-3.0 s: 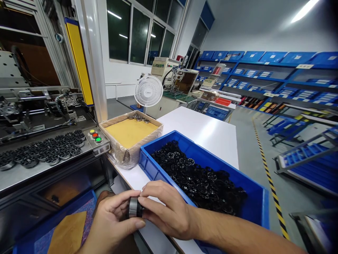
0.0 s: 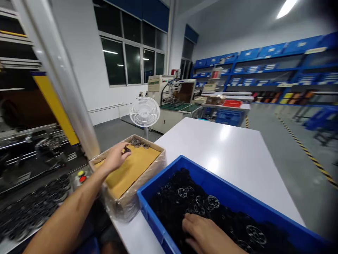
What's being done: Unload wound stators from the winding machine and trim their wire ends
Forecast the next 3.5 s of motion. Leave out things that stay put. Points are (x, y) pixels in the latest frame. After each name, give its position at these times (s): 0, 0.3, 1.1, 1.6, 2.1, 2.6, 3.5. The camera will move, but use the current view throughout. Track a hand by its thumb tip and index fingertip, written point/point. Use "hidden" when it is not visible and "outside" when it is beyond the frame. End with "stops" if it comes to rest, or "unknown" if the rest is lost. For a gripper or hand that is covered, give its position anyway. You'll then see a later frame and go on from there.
steel stator core: (126, 150) outside outside outside outside outside outside
black plastic end cap: hidden hidden hidden hidden hidden (181, 196) outside
left hand: (131, 153)/(130, 147) outside unknown
right hand: (189, 235)/(183, 234) (171, 240)/(162, 237) outside unknown

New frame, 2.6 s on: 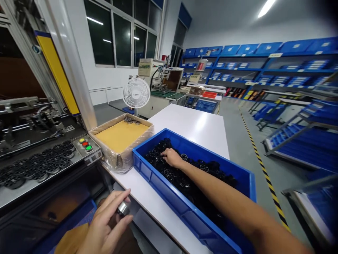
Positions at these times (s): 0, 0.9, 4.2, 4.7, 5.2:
black plastic end cap: (163, 155) (131, 212) hidden hidden hidden
left hand: (132, 212)/(132, 192) (135, 223)/(131, 196) unknown
right hand: (159, 157)/(160, 153) (138, 218)/(132, 215) outside unknown

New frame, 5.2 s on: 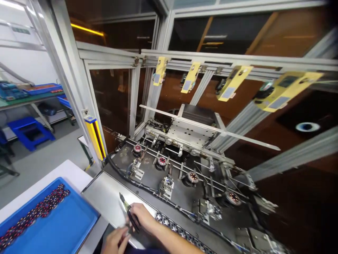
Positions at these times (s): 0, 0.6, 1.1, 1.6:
green-handled wire cutters: (128, 210) (124, 151) stops
left hand: (131, 235)/(132, 232) (133, 211)/(134, 214) stops
right hand: (127, 208)/(125, 216) (126, 147)/(125, 148) stops

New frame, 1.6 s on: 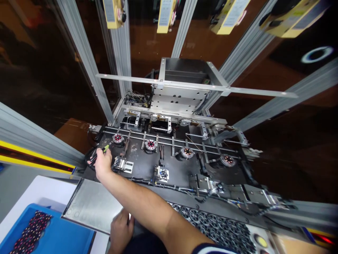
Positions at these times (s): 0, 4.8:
green-handled wire cutters: (101, 153) (135, 219)
left hand: (131, 214)/(130, 211) (120, 219)/(122, 214)
right hand: (97, 149)/(100, 148) (151, 240)/(147, 224)

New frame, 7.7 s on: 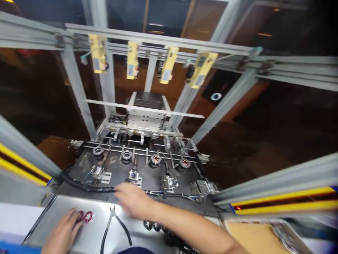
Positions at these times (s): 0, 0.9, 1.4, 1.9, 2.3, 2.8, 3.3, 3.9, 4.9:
copper wound stator: (155, 160) (157, 157) (157, 157) (161, 154) (94, 208) (73, 230) (76, 229) stops
copper wound stator: (185, 164) (186, 160) (185, 161) (177, 170) (166, 182) (84, 235) (87, 233) stops
unwound stator with black caps: hidden hidden hidden hidden (134, 212) (134, 212) (133, 222) (114, 238) (102, 214)
left hand: (81, 217)/(84, 216) (155, 160)/(157, 156) (156, 160)/(158, 156) (159, 155)/(159, 155) (91, 216)/(97, 208) (72, 237)/(76, 231) outside/(99, 243) (109, 239)/(113, 221) (88, 235)/(88, 217)
right hand: (120, 199)/(117, 196) (183, 161)/(182, 157) (183, 162)/(182, 158) unknown

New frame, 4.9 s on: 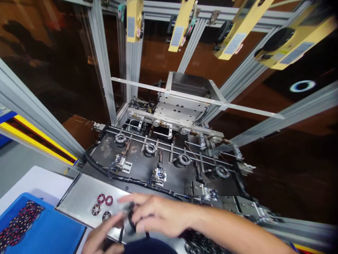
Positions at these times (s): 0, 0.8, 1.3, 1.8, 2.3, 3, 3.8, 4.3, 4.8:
unwound stator with black caps: (130, 219) (120, 137) stops
unwound stator with black caps: hidden (159, 210) (159, 210) (159, 210) (159, 207) (159, 237) (156, 144) (152, 144) (152, 144)
unwound stator with black caps: hidden hidden hidden (168, 225) (168, 225) (168, 225) (168, 225) (157, 219) (158, 213)
left hand: (110, 226)/(109, 206) (98, 207)/(91, 196) (99, 207)/(93, 195) (115, 227)/(115, 210) (160, 217)/(159, 209) (158, 242)/(156, 227) (158, 232)/(166, 227) (156, 230)/(159, 222) (158, 220)/(161, 215)
right hand: (135, 228)/(129, 231) (117, 138)/(118, 136) (118, 140)/(119, 137) (122, 144)/(119, 141) (177, 213)/(169, 206) outside/(162, 244) (154, 149)/(154, 154) (147, 146)/(146, 142) (146, 146)/(147, 142)

